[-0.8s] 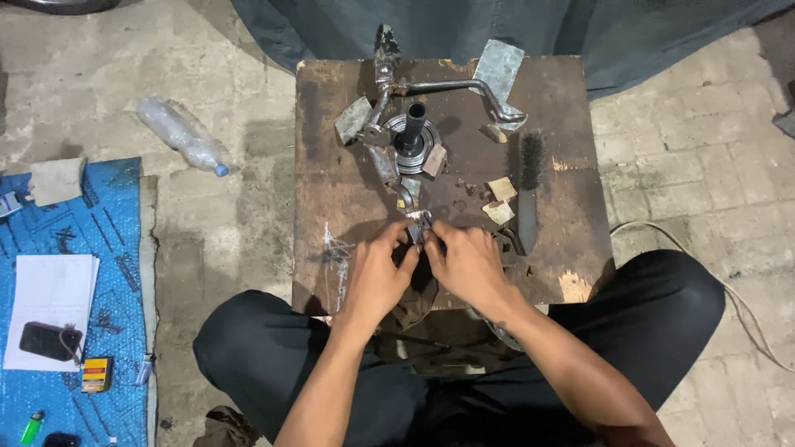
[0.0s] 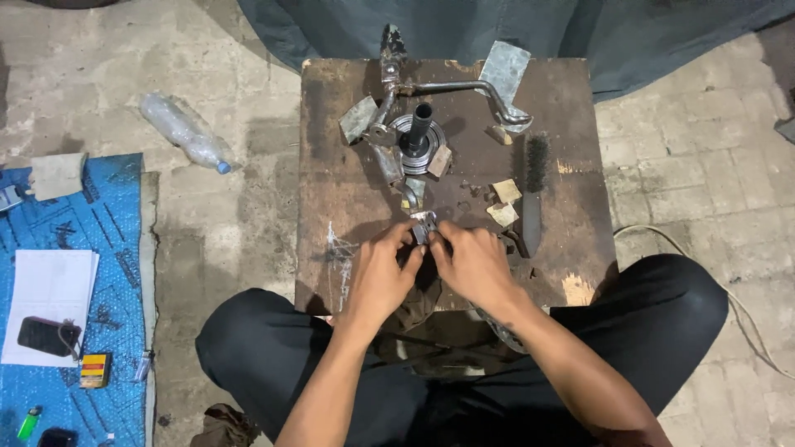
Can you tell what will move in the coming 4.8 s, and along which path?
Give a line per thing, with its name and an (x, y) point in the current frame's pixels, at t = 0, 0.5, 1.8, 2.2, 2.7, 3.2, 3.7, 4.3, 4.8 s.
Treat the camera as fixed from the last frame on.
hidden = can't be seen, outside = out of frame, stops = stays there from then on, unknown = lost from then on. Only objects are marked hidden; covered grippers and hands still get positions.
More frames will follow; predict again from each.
thin silver pen-like tool: (432, 227) (428, 228) (431, 229) (431, 229) (433, 232) (436, 247) (440, 258) (431, 231) (431, 228)

